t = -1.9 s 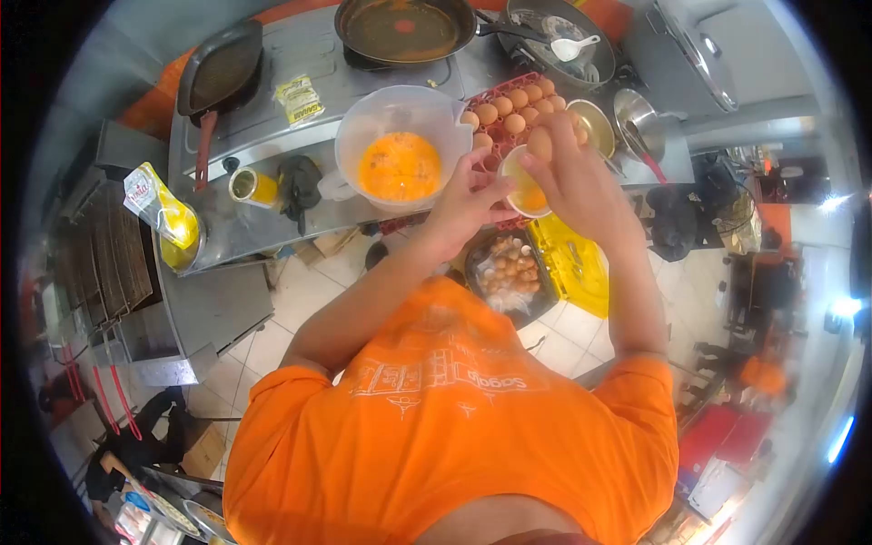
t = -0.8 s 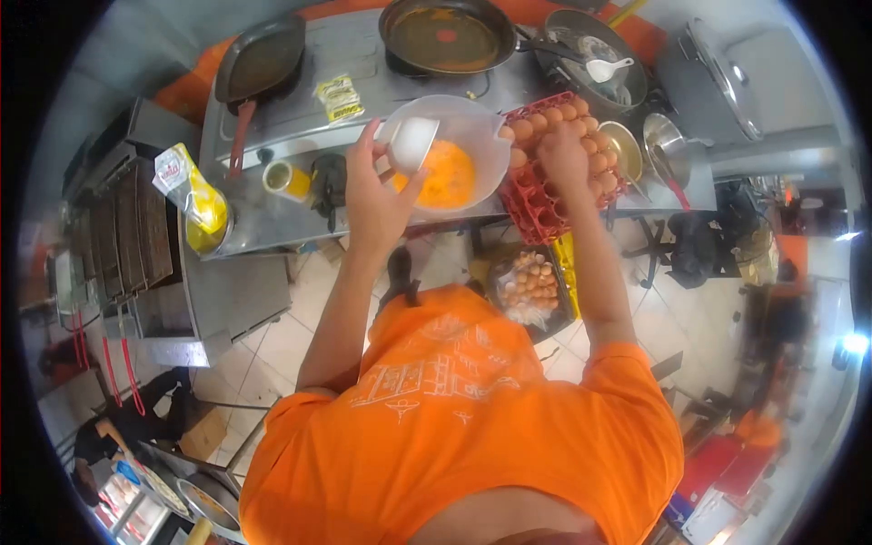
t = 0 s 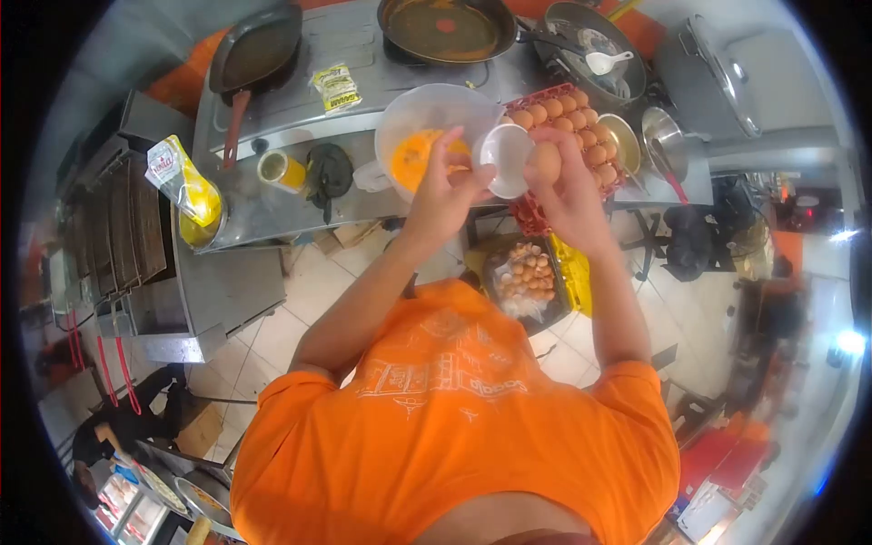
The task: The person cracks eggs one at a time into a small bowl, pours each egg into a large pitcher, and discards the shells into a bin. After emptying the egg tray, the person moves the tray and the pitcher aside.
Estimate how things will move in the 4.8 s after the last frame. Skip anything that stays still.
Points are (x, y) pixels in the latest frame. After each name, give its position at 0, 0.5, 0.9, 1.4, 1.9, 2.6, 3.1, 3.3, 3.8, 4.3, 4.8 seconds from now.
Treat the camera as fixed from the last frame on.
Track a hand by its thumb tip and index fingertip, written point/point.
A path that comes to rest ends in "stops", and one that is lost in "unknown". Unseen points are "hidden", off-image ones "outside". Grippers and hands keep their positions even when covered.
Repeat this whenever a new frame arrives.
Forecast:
small white bowl: (507, 159) (547, 177) (554, 185) (447, 117) (409, 126) (439, 120) (531, 160) (539, 169) (438, 116) (413, 132) (415, 135)
brown egg: (545, 162) (561, 152) (580, 152) hidden hidden hidden hidden hidden hidden hidden hidden
brown egg: (518, 148) (518, 148) (518, 148) (518, 148) (546, 149) (510, 173) (546, 134) (556, 134) hidden hidden hidden
brown egg: (522, 120) (522, 120) (522, 120) (522, 120) (522, 120) (522, 120) (522, 120) (522, 120) (522, 120) (521, 116) (503, 191)
left hand: (490, 166)/(459, 129) (528, 173)/(505, 147) (540, 182)/(517, 156) (434, 127)/(403, 98) (419, 151)/(378, 96) (444, 135)/(391, 96) (517, 160)/(489, 129) (527, 166)/(501, 136) (418, 127)/(391, 99) (421, 159)/(386, 103) (423, 157)/(374, 111)
right hand: (532, 167)/(537, 138) (552, 162)/(560, 135) (576, 160)/(582, 137) (572, 232)/(579, 214) (538, 143)/(547, 125) (498, 180)/(500, 151) (541, 137)/(543, 118) (552, 135)/(553, 118) (566, 257)/(566, 249) (523, 119)/(508, 104) (484, 185)/(499, 156)

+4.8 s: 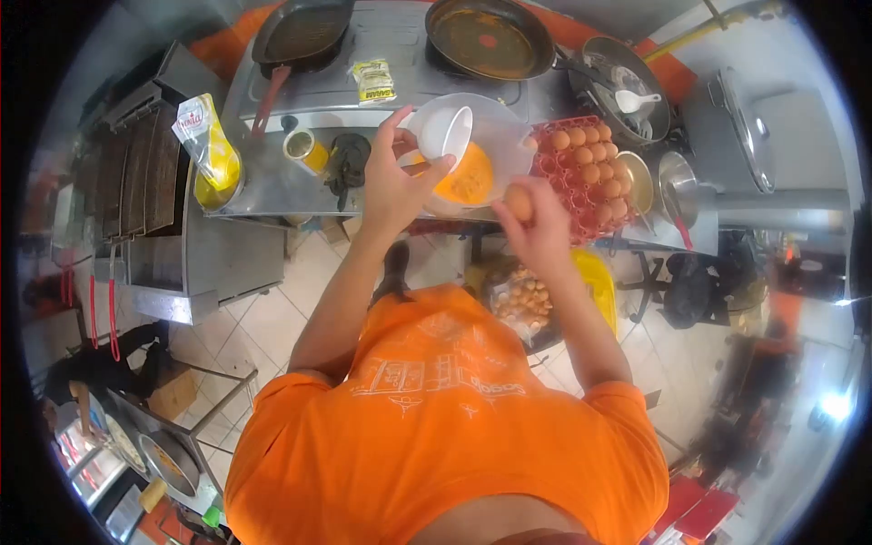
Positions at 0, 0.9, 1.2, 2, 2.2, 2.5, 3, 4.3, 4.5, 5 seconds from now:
small white bowl: (446, 136) (549, 187) (559, 190) (441, 132) (427, 134) (437, 131) (524, 173) (581, 199) (592, 210) (538, 147)
brown egg: (519, 203) (573, 161) (603, 191) hidden hidden hidden hidden hidden hidden hidden
brown egg: (559, 140) (559, 140) (559, 140) (567, 131) (570, 134) (525, 197) (562, 177) (604, 171) (640, 180) hidden
left hand: (450, 159)/(410, 107) (534, 186)/(513, 154) (541, 191)/(524, 161) (441, 160)/(420, 100) (432, 165)/(397, 105) (442, 155)/(396, 107) (510, 174)/(485, 139) (569, 199)/(546, 166) (580, 208)/(557, 175) (517, 149)/(511, 130)
right hand: (502, 195)/(520, 170) (562, 161)/(579, 145) (591, 195)/(599, 167) (562, 132)/(558, 123) (566, 141)/(561, 125) (514, 188)/(522, 168) (547, 181)/(558, 147) (597, 168)/(615, 161) (624, 174)/(637, 164) (566, 296)/(578, 286)

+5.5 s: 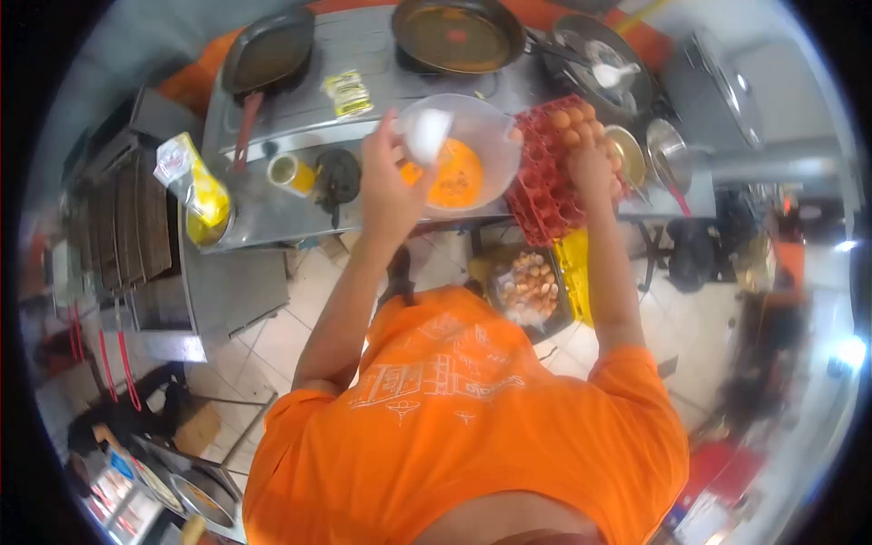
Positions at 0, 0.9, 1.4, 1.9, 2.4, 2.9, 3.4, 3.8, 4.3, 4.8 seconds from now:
small white bowl: (426, 135) (515, 164) (546, 179) (510, 146) (427, 140) (423, 139) (490, 152) (527, 166) (547, 171) (480, 133)
brown egg: (579, 155) (546, 170) (559, 158) hidden hidden hidden hidden hidden hidden hidden
brown egg: (560, 120) (560, 120) (560, 120) (560, 120) (561, 119) (547, 159) (531, 172) (547, 146) (568, 140) hidden
left hand: (437, 160)/(393, 110) (499, 170)/(468, 132) (528, 181)/(500, 149) (484, 154)/(474, 130) (433, 166)/(392, 110) (430, 165)/(384, 108) (475, 162)/(433, 118) (511, 173)/(479, 141) (530, 176)/(501, 145) (462, 145)/(435, 118)
right hand: (571, 148)/(585, 134) (535, 167)/(543, 139) (551, 156)/(561, 130) (575, 271)/(578, 254) (561, 118)/(561, 108) (538, 154)/(540, 138) (515, 177)/(521, 144) (533, 149)/(541, 120) (562, 141)/(571, 124) (574, 271)/(580, 259)

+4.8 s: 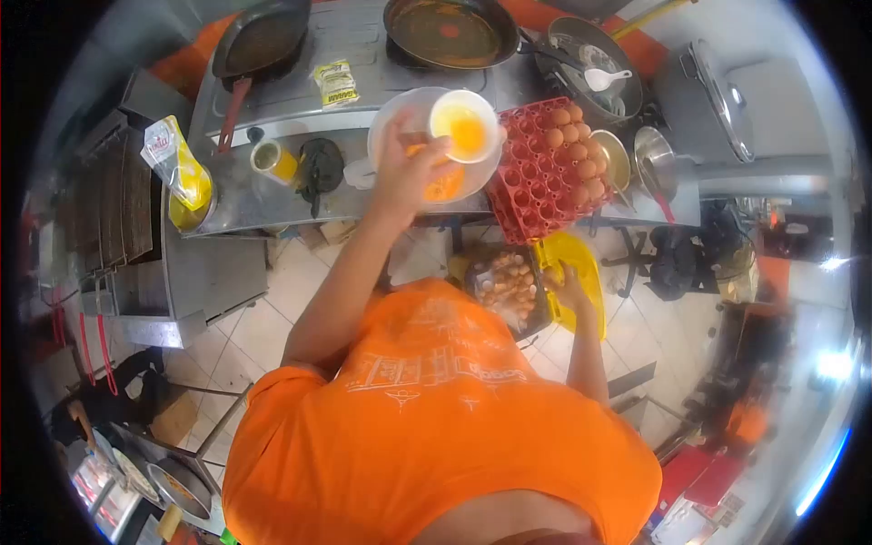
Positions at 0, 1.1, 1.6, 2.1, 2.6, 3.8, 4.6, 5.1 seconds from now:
small white bowl: (463, 127) (423, 121) (508, 154) (527, 160) (415, 121) (468, 145) (536, 167) (423, 125)
brown egg: hidden (479, 186) (532, 137) (584, 170) hidden hidden hidden hidden
brown egg: hidden hidden hidden hidden hidden (516, 161) (602, 211) hidden
left hand: (443, 138)/(419, 110) (427, 140)/(378, 92) (492, 155)/(468, 124) (509, 161)/(490, 134) (416, 139)/(376, 95) (456, 153)/(422, 115) (513, 170)/(501, 143) (417, 145)/(377, 94)
right hand: (553, 272)/(560, 260) (474, 184)/(481, 157) (518, 138)/(532, 116) (572, 169)/(581, 147) (597, 200)/(604, 202) (506, 156)/(506, 139) (595, 213)/(595, 196) (604, 245)/(601, 236)

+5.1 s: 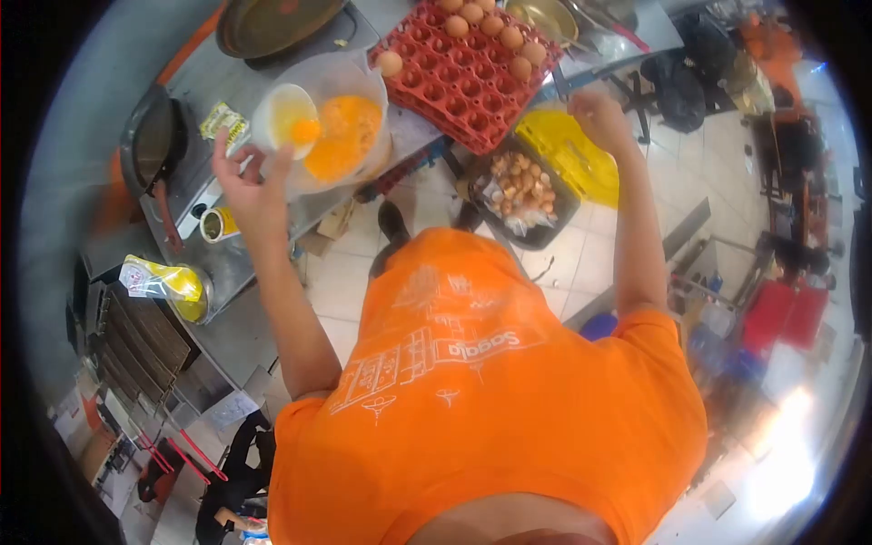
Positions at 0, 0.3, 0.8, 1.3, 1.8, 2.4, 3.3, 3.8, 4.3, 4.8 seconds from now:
small white bowl: (285, 121) (294, 128) (278, 132) (321, 109) (415, 83) (296, 98) (283, 128) (328, 110) (420, 100) (437, 97)
brown egg: (520, 65) (505, 38) (366, 90) (287, 136) (283, 98) hidden hidden hidden hidden hidden
brown egg: (456, 26) (456, 26) (456, 26) (456, 26) (456, 26) (456, 26) (406, 66) (386, 100) (410, 71) (429, 62)
left hand: (288, 145)/(229, 131) (311, 148)/(245, 118) (282, 152)/(229, 149) (310, 128)/(272, 120) (389, 101)/(364, 76) (285, 123)/(253, 116) (304, 140)/(233, 132) (323, 131)/(270, 119) (404, 117)/(366, 91) (419, 114)/(382, 88)
right hand: (576, 109)/(568, 101) (507, 28)/(509, 16) (402, 71)/(401, 51) (345, 108)/(344, 87) (373, 58)/(380, 21) (537, 185)/(532, 164) (396, 69)/(389, 54) (370, 118)/(359, 83) (395, 90)/(391, 50) (415, 74)/(417, 43)

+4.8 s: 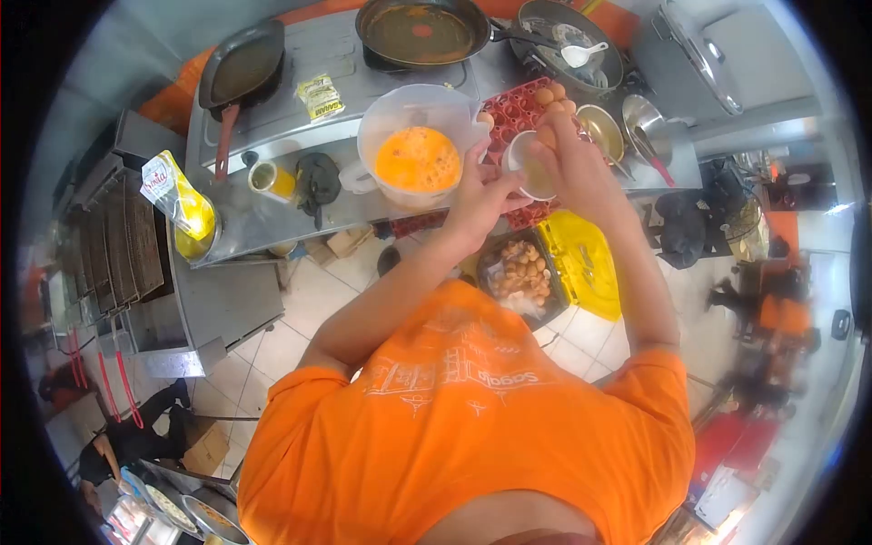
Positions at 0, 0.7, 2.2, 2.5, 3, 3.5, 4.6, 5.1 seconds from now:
small white bowl: (531, 165) (532, 141) (416, 120) (484, 135) (517, 147) (498, 120) (386, 124) (428, 127)
brown egg: (546, 138) (575, 237) hidden hidden hidden hidden hidden hidden
brown egg: (485, 121) hidden (482, 166) (503, 121) (522, 106) (543, 239) hidden hidden
brown egg: (566, 127) (566, 127) (566, 127) (566, 127) (566, 127) (566, 127) (558, 132) (482, 154)
left hand: (518, 170)/(490, 139) (509, 143)/(511, 128) (419, 139)/(367, 99) (468, 140)/(435, 114) (497, 151)/(462, 119) (473, 128)/(478, 115) (399, 150)/(333, 107) (423, 139)/(369, 110)
right hand: (539, 141)/(547, 121) (564, 237)/(574, 220) (467, 171)/(472, 142) (492, 128)/(500, 98) (514, 111)/(530, 91) (538, 244)/(542, 222) (544, 129)/(550, 117) (471, 159)/(474, 133)

